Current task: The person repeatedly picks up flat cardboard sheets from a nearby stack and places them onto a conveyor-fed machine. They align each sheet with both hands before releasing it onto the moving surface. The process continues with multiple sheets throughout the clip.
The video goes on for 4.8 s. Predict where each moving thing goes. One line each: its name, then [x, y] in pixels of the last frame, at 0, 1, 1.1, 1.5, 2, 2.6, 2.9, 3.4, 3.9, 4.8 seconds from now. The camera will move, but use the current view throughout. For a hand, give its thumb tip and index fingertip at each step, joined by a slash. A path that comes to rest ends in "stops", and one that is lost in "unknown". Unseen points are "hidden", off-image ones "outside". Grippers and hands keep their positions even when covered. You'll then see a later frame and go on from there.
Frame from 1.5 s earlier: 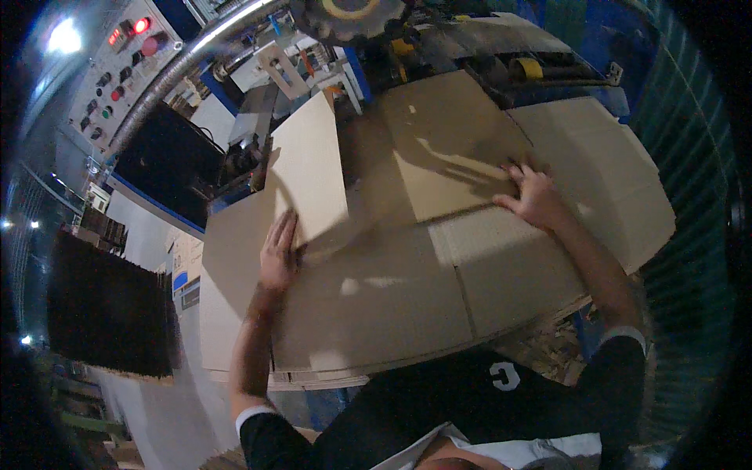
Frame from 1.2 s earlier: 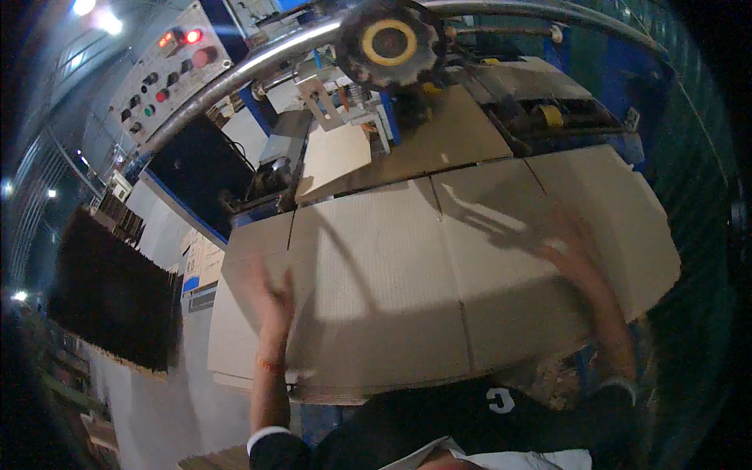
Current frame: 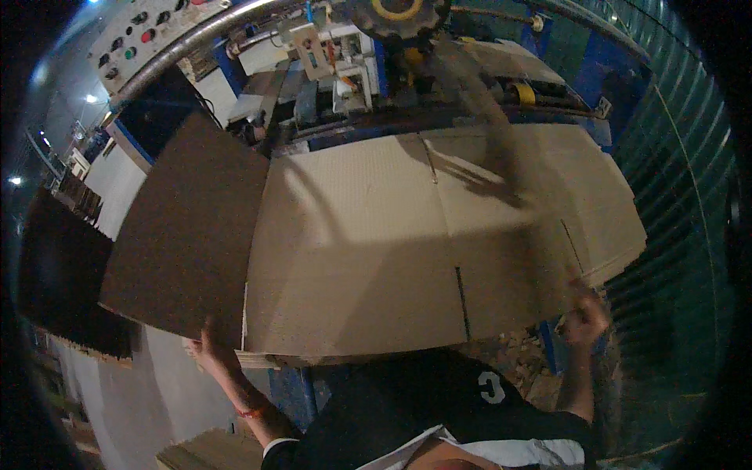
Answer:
brown slotted cardboard sheet: [382, 241] [384, 152] [379, 139] [396, 93] hidden hidden hidden hidden hidden hidden
brown slotted cardboard sheet: [593, 206] [593, 206] [593, 206] [441, 220] [425, 232] [415, 243] [408, 235] [388, 150] [391, 93] hidden
brown slotted cardboard sheet: hidden hidden hidden hidden [592, 210] [592, 210] [592, 210] [592, 210] [439, 227] [386, 255]
left hand: [206, 321]/[196, 309] [293, 199]/[292, 169] [294, 195]/[282, 160] [192, 320]/[178, 323] [170, 326]/[169, 311] [316, 332]/[330, 308] [315, 324]/[334, 300] [309, 202]/[301, 167] [192, 318]/[175, 326] [206, 331]/[199, 321]
right hand: [574, 304]/[570, 291] [473, 190]/[474, 158] [474, 187]/[475, 155] [590, 245]/[608, 240] [640, 218]/[641, 214] [514, 326]/[504, 320] [511, 314]/[500, 292] [452, 192]/[449, 159] [590, 243]/[611, 236] [524, 333]/[526, 318]

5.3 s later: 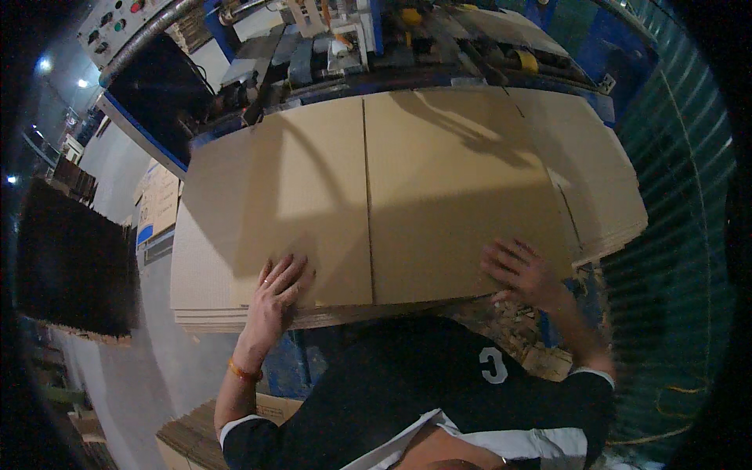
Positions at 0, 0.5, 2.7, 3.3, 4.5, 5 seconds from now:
brown slotted cardboard sheet: [397, 200] [379, 118] hidden hidden hidden hidden
brown slotted cardboard sheet: [593, 179] [593, 179] [398, 197] [376, 99] hidden hidden
brown slotted cardboard sheet: hidden hidden [595, 175] [595, 175] [407, 186] [398, 204]
left hand: [296, 298]/[313, 273] [294, 169]/[286, 139] [298, 291]/[318, 265] [298, 149]/[290, 115] [161, 284]/[152, 281] [280, 301]/[276, 276]
right hand: [493, 294]/[485, 267] [464, 168]/[462, 135] [498, 292]/[487, 265] [445, 140]/[449, 110] [659, 153]/[663, 143] [513, 294]/[506, 277]

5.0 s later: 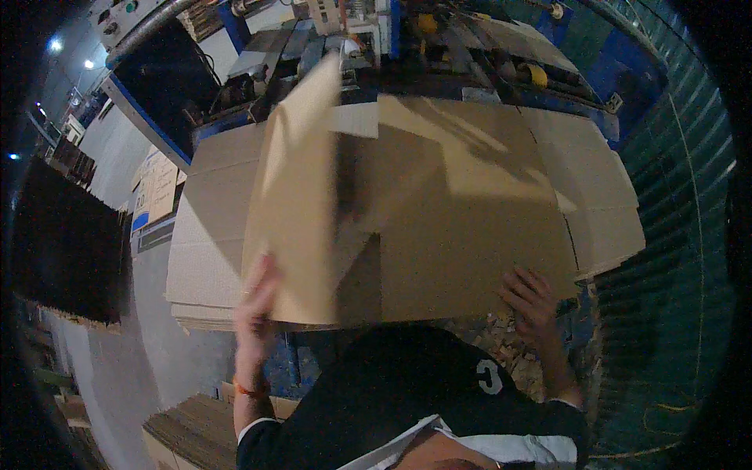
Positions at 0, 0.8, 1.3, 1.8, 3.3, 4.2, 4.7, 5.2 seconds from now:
brown slotted cardboard sheet: [405, 211] [390, 120] [405, 65] hidden hidden hidden hidden hidden
brown slotted cardboard sheet: [597, 194] [597, 194] [597, 194] [453, 195] [402, 206] [397, 194] [397, 192] [402, 176]
left hand: [279, 301]/[276, 275] [301, 172]/[300, 140] [244, 179]/[226, 150] [180, 283]/[160, 287] [314, 296]/[330, 268] [245, 173]/[247, 179] [247, 169]/[239, 170] [315, 286]/[289, 225]
right hand: [511, 306]/[504, 289] [472, 184]/[469, 149] [484, 171]/[493, 147] [602, 211]/[613, 209] [492, 294]/[481, 282] [538, 159]/[539, 161] [534, 160]/[541, 152] [513, 271]/[520, 225]

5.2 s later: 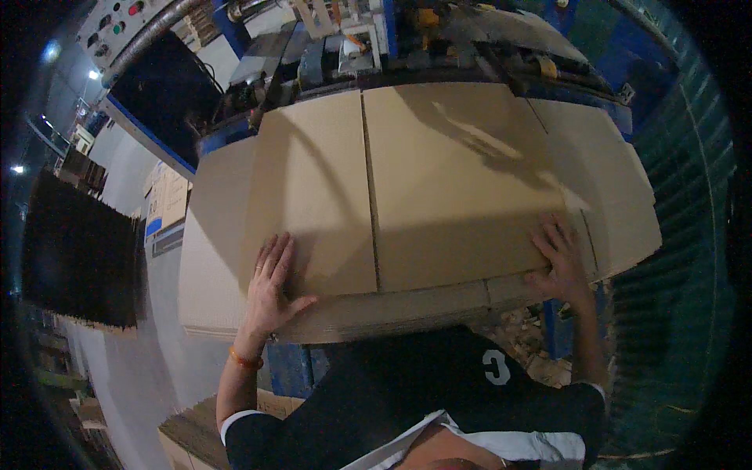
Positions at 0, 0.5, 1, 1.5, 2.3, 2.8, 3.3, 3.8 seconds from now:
brown slotted cardboard sheet: [402, 188] [397, 161] [372, 78] hidden hidden hidden hidden hidden
brown slotted cardboard sheet: [611, 194] [611, 194] [611, 194] [392, 216] [414, 183] [407, 226] [408, 201] [399, 149]
left hand: [319, 299]/[291, 239] [307, 269]/[294, 224] [294, 163]/[261, 133] [201, 295]/[182, 302] [128, 252]/[132, 242] [249, 313]/[237, 288] [310, 298]/[326, 271] [316, 226]/[318, 188]
right hand: [524, 279]/[531, 231] [527, 247]/[526, 205] [523, 166]/[528, 138] [620, 222]/[627, 214] [670, 213]/[665, 203] [545, 314]/[542, 299] [507, 302]/[502, 267] [484, 212]/[485, 173]

